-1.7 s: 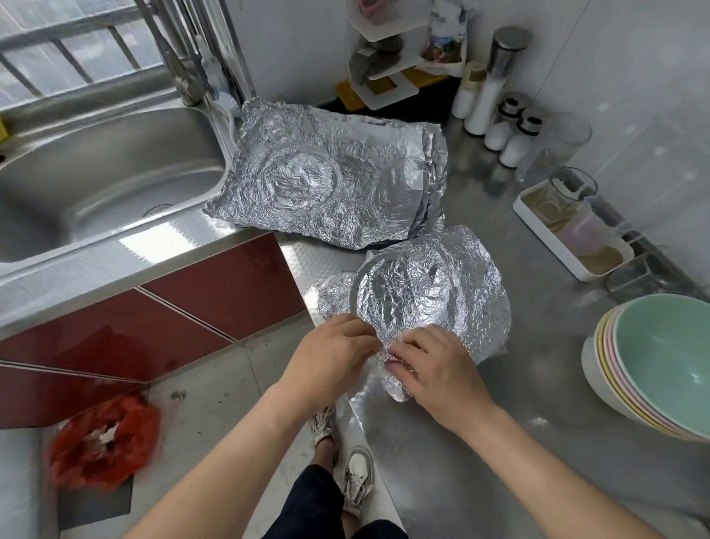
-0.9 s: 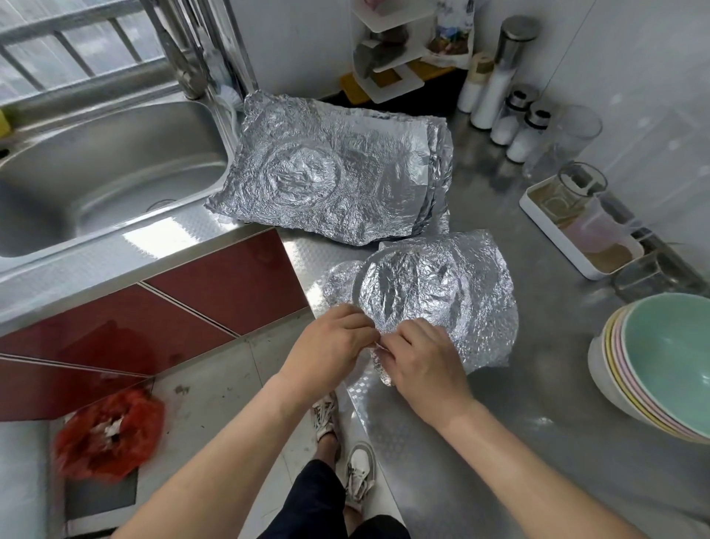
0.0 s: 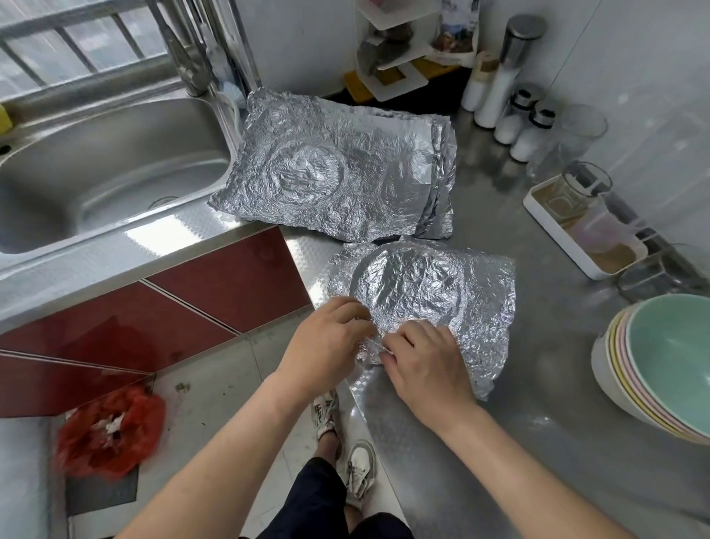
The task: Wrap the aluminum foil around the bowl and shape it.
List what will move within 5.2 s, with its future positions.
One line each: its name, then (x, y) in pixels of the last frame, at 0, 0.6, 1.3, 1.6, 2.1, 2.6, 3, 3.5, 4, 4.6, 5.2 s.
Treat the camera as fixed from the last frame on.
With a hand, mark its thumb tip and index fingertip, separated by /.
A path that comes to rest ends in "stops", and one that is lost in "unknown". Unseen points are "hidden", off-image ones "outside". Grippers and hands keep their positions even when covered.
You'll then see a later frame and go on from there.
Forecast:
bowl covered with aluminum foil: (413, 300) (406, 301) (406, 302) (406, 304) (406, 300) (409, 300) (412, 319) (412, 320) (423, 317) stops
left hand: (356, 339)/(373, 333) (354, 348)/(374, 336) (355, 349)/(372, 338) (386, 369)/(389, 359) (374, 337)/(382, 341) (371, 350)/(383, 340) (349, 353)/(373, 355) (376, 364)/(384, 358) (371, 353)/(380, 344) (383, 361)/(389, 353) (373, 357)/(388, 342)
right hand: (385, 351)/(389, 347) (383, 358)/(390, 350) (382, 354)/(381, 336) (397, 355)/(391, 348) (400, 353)/(402, 355) (395, 356)/(397, 349) (393, 368)/(393, 374) (397, 375)/(398, 370) (391, 362)/(391, 365) (396, 366)/(395, 361) (392, 372)/(394, 350)

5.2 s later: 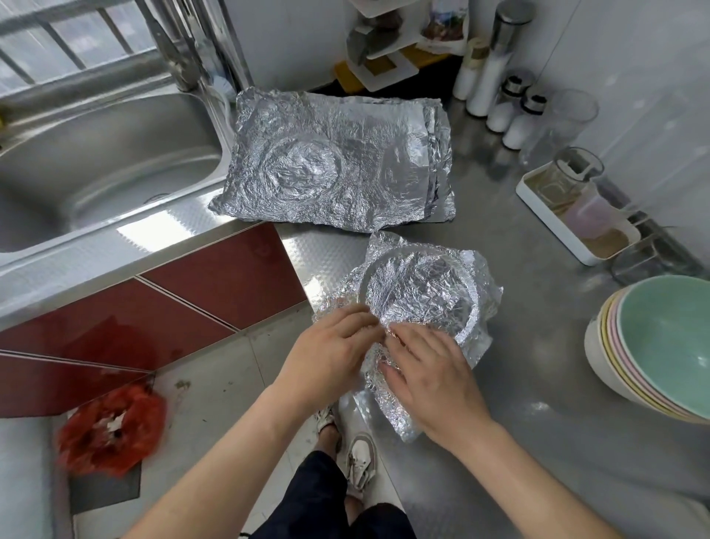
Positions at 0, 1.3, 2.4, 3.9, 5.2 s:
bowl covered with aluminum foil: (418, 302) (416, 300) (417, 302) (402, 300) (399, 300)
left hand: (367, 345)/(381, 330) (366, 345)/(387, 335) (384, 351)/(385, 348) (382, 302)/(378, 272) (455, 345)/(447, 319)
right hand: (385, 359)/(387, 338) (391, 359)/(397, 348) (400, 356)/(401, 357) (404, 318)/(403, 295) (469, 276)/(454, 251)

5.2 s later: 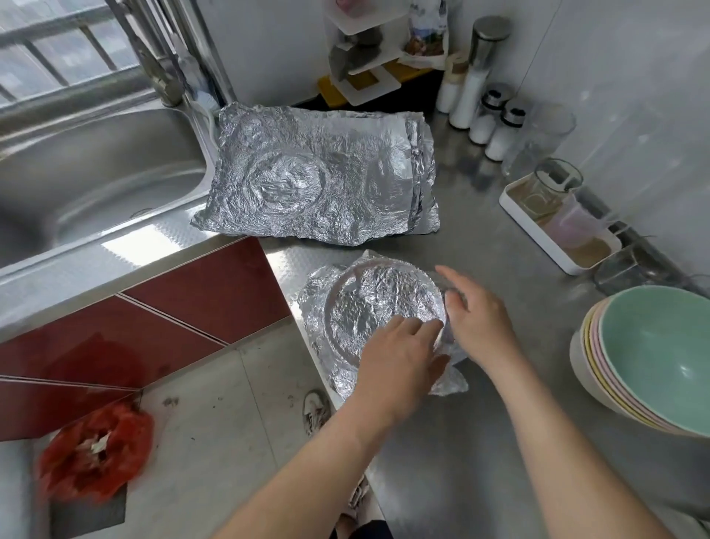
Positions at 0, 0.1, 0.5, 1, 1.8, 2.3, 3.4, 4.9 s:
bowl covered with aluminum foil: (383, 315) (383, 313) (382, 314) (380, 312) (382, 307) (391, 328) (378, 328) (382, 340)
left hand: (439, 360)/(431, 333) (436, 361)/(430, 321) (438, 350)/(431, 305) (439, 339)/(427, 298) (361, 252)/(352, 228) (375, 276)/(370, 267) (336, 286)/(333, 268) (399, 276)/(404, 273)
right hand: (452, 289)/(437, 264) (454, 306)/(437, 279) (448, 319)/(435, 283) (437, 299)/(434, 286) (429, 270)/(433, 258) (401, 264)/(404, 257) (450, 301)/(429, 279) (431, 298)/(415, 288)

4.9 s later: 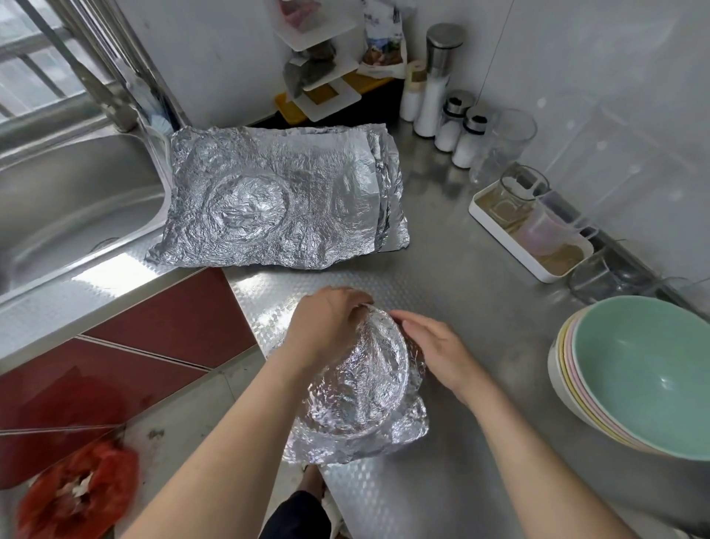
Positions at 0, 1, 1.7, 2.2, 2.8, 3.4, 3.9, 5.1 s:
bowl covered with aluminum foil: (353, 372) (361, 382) (371, 393) (373, 394) (355, 363) (375, 353) (387, 368) (368, 372)
left hand: (366, 302)/(372, 297) (343, 306)/(338, 303) (340, 323)/(348, 316) (344, 323)/(349, 306) (309, 315)/(313, 343) (316, 352)/(327, 351) (325, 335)/(331, 319) (329, 337)/(327, 304)
right hand: (400, 323)/(384, 314) (400, 331)/(401, 319) (379, 316)/(372, 307) (367, 314)/(357, 311) (434, 311)/(430, 290) (430, 340)/(426, 305) (450, 332)/(467, 325) (409, 329)/(417, 308)

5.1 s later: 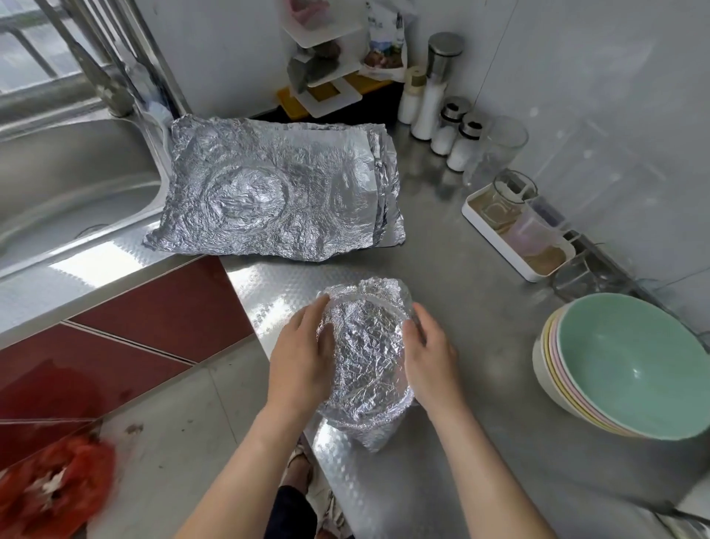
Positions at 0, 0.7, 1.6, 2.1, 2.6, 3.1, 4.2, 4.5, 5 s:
bowl covered with aluminum foil: (365, 359) (362, 360) (364, 359) (357, 318) (353, 308) (352, 305) (354, 326) (352, 334) (347, 334)
left hand: (328, 325)/(327, 293) (322, 308)/(325, 301) (307, 349)/(311, 310) (365, 384)/(367, 369) (401, 351)/(391, 351) (402, 339)/(401, 333) (312, 284)/(305, 261) (308, 279)/(315, 288) (291, 322)/(286, 299)
right hand: (405, 319)/(413, 300) (370, 295)/(363, 280) (424, 294)/(436, 273) (419, 300)/(423, 264) (412, 338)/(415, 289) (408, 319)/(400, 292) (390, 283)/(389, 269) (378, 281)/(376, 304) (412, 351)/(402, 303)

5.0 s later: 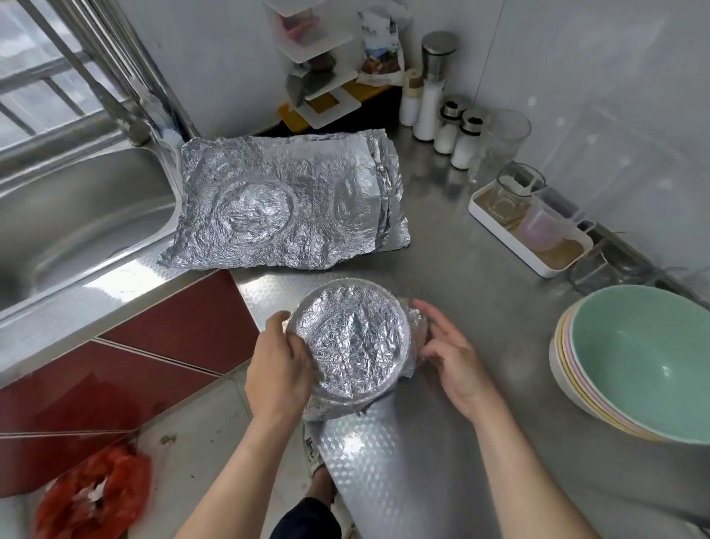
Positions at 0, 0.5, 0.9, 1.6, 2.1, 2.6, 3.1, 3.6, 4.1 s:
bowl covered with aluminum foil: (351, 340) (351, 342) (353, 337) (366, 337) (362, 341) (364, 356) (364, 357) (363, 359) (384, 358)
left hand: (293, 330)/(289, 307) (289, 334)/(288, 315) (294, 336)/(288, 313) (293, 330)/(293, 378) (298, 327)/(298, 305) (318, 324)/(310, 297) (310, 326)/(314, 306) (305, 322)/(319, 347) (317, 339)/(309, 310)
right hand: (418, 355)/(407, 307) (412, 328)/(395, 312) (413, 313)/(409, 304) (433, 249)/(425, 260) (425, 367)/(432, 330) (410, 319)/(408, 302) (416, 319)/(418, 300) (402, 309)/(394, 313) (453, 325)/(444, 325)

